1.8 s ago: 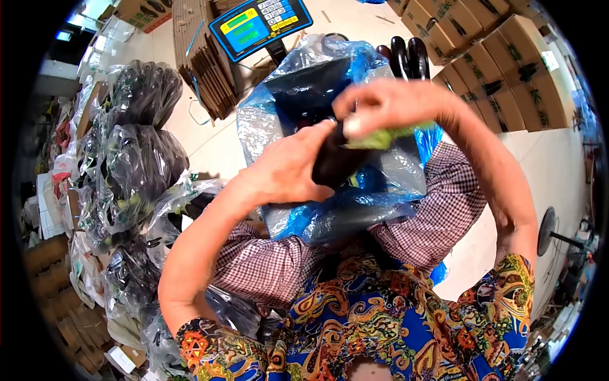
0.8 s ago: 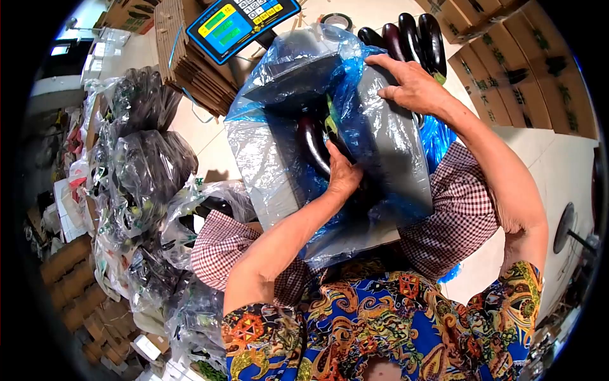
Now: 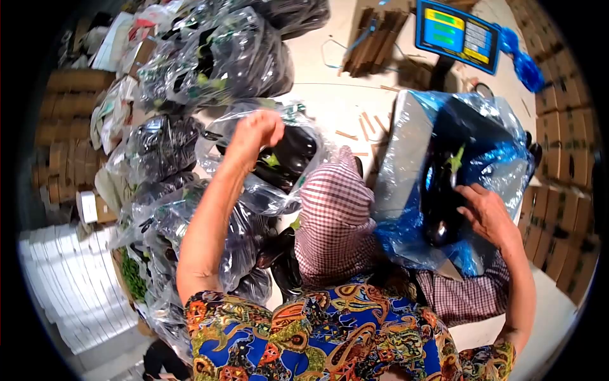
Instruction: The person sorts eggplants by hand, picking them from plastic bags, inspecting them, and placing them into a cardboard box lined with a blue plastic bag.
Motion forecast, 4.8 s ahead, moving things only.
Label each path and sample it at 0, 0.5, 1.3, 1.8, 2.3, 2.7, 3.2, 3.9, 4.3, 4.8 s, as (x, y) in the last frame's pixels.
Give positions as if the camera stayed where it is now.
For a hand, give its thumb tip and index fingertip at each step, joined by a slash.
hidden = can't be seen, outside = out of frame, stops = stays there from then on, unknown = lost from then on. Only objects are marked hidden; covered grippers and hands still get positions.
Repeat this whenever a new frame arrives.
long purple eggplant: hidden hidden (278, 138) (302, 121) (493, 189) (495, 194) (429, 210) (432, 184) (427, 183) (425, 201)
left hand: (274, 120)/(279, 122) (326, 148)/(310, 129) (285, 157)/(279, 128) (209, 159)/(234, 117) (451, 223)/(440, 147) (441, 227)/(460, 167) (426, 223)/(419, 201) (430, 208)/(417, 181) (424, 207)/(411, 179) (444, 174)/(447, 146)
right hand: (465, 209)/(461, 189) (454, 207)/(446, 188) (454, 205)/(448, 188) (445, 210)/(435, 184) (526, 163)/(506, 148) (522, 183)/(507, 149) (447, 255)/(443, 212) (439, 274)/(437, 270) (439, 274)/(438, 272) (442, 272)/(446, 264)

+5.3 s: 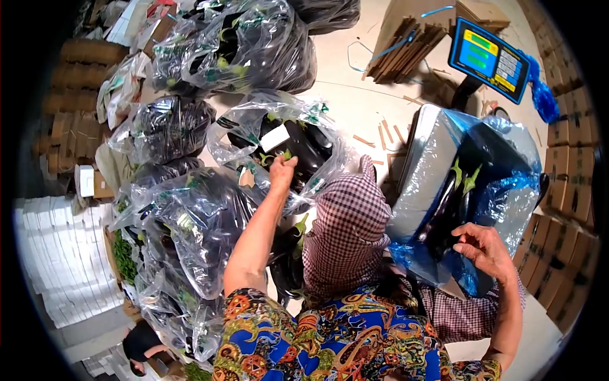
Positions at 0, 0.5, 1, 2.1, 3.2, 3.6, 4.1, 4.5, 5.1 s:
plump glossy black eggplant: (293, 168) (287, 167) (330, 164) (461, 239) (469, 215) (471, 230) (466, 192) (467, 198) (477, 207)
left hand: (295, 159)/(286, 158) (275, 155)/(298, 165) (271, 122)/(363, 161) (411, 229)/(450, 211) (442, 242)/(436, 181) (428, 271)/(464, 161) (457, 207)/(441, 141) (453, 190)/(454, 136) (440, 151)/(438, 136)
right hand: (456, 249)/(458, 235) (449, 241)/(451, 228) (471, 227)/(479, 201) (509, 252)/(501, 180) (517, 242)/(520, 174) (546, 222)/(510, 188) (485, 264)/(494, 187) (513, 258)/(477, 190) (488, 224)/(481, 201)

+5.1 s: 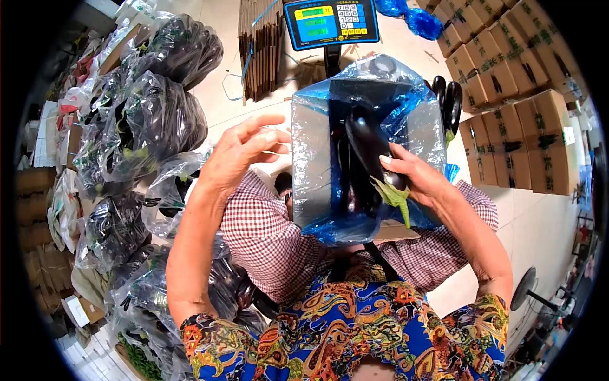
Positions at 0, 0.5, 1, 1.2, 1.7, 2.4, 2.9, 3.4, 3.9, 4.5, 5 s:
plump glossy black eggplant: (373, 152) (351, 149) (351, 146) (322, 123) (163, 228) (254, 294) (261, 285) stops
eggplant with yellow scars: hidden hidden hidden hidden hidden (193, 223) (193, 223) (193, 223) (193, 223) (194, 236) (167, 187)
left hand: (274, 134)/(280, 121) (258, 164)/(262, 158) (274, 149)/(272, 128) (326, 138)/(298, 82) (180, 243)/(146, 207) (240, 269)/(229, 259) (223, 184)/(220, 166) (219, 183)/(221, 166) (221, 241)/(206, 228) (202, 250)/(203, 229) (187, 203)/(169, 194)
right hand: (381, 161)/(373, 145) (360, 176)/(361, 145) (361, 187)/(364, 143) (339, 188)/(350, 119) (356, 189)/(347, 175) (365, 196)/(357, 183) (363, 198)/(356, 185) (361, 199)/(353, 187) (356, 206)/(346, 192) stops

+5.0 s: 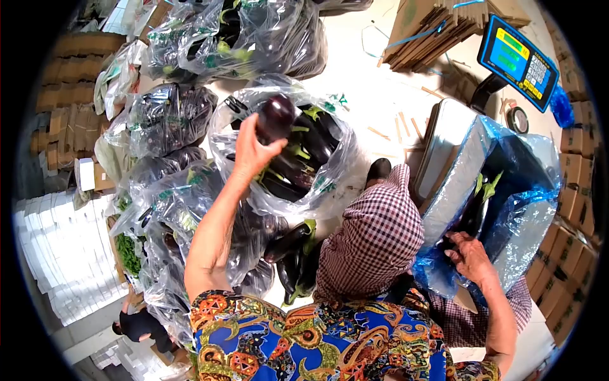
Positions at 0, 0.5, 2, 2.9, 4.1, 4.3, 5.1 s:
eggplant with yellow scars: (276, 118) (439, 85) (549, 249) (554, 255) (548, 229) (548, 229) (506, 230)
left hand: (281, 142)/(263, 119) (381, 92)/(397, 43) (558, 181)/(546, 170) (564, 205)/(557, 195) (558, 215)/(555, 169) (557, 216)/(555, 172) (533, 188)/(524, 166)
right hand: (453, 253)/(449, 234) (482, 235)/(484, 214) (517, 271)/(498, 234) (550, 270)/(526, 235) (547, 266)/(537, 210) (541, 265)/(534, 207) (514, 212)/(496, 208)

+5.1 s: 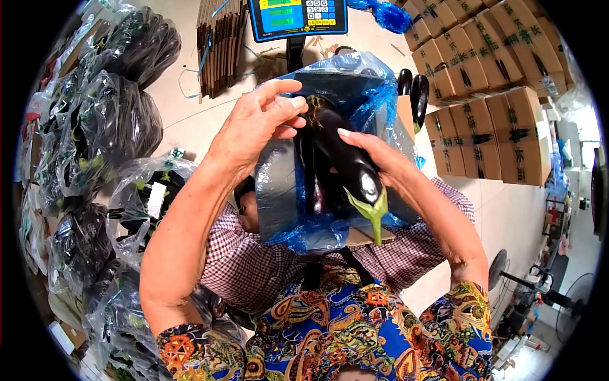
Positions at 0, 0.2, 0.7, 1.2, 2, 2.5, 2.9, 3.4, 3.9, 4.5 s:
eggplant with yellow scars: (341, 152) (325, 155) (321, 158) (320, 168) (318, 170) (313, 166) (313, 166) (316, 167) (315, 158) (317, 154)
left hand: (302, 98)/(300, 90) (299, 99)/(300, 90) (306, 110)/(309, 100) (318, 114)/(320, 105) (322, 116)/(327, 109) (322, 110)/(326, 103) (317, 108)/(321, 98) (321, 118)/(326, 108) (178, 115)/(191, 102) (204, 200)/(209, 195)
right hand: (339, 131)/(330, 142) (324, 136)/(315, 147) (320, 161)/(321, 160) (324, 222)/(322, 218) (324, 222)/(332, 202) (321, 222)/(333, 202) (314, 205)/(323, 199) (318, 199)/(333, 177) (320, 200)/(331, 178) (326, 205)/(338, 181)

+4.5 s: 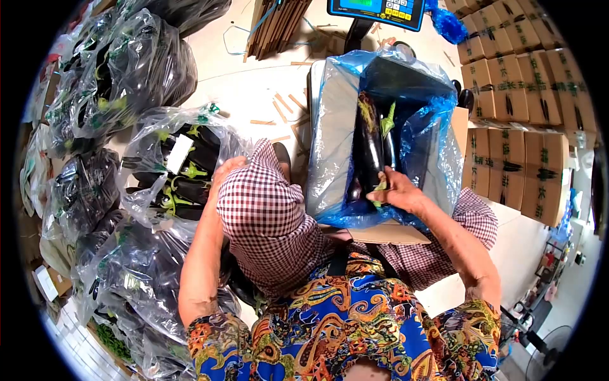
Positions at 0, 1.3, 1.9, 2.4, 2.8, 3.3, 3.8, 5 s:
eggplant with yellow scars: (370, 141) (422, 118) (437, 98) (425, 71) (148, 192) (230, 271) (242, 284) hidden
left hand: (240, 163)/(244, 158) (426, 142)/(394, 88) (427, 96)/(420, 86) (451, 91)/(438, 65) (174, 223)/(151, 153) (246, 286)/(222, 277) (241, 276)/(233, 269) (199, 164)/(208, 130)
right hand: (368, 194)/(382, 172) (408, 205)/(443, 177) (438, 181)/(414, 164) (414, 167)/(403, 144) (384, 186)/(376, 176) (371, 202)/(368, 192) (371, 202)/(369, 192) (365, 199)/(362, 189)

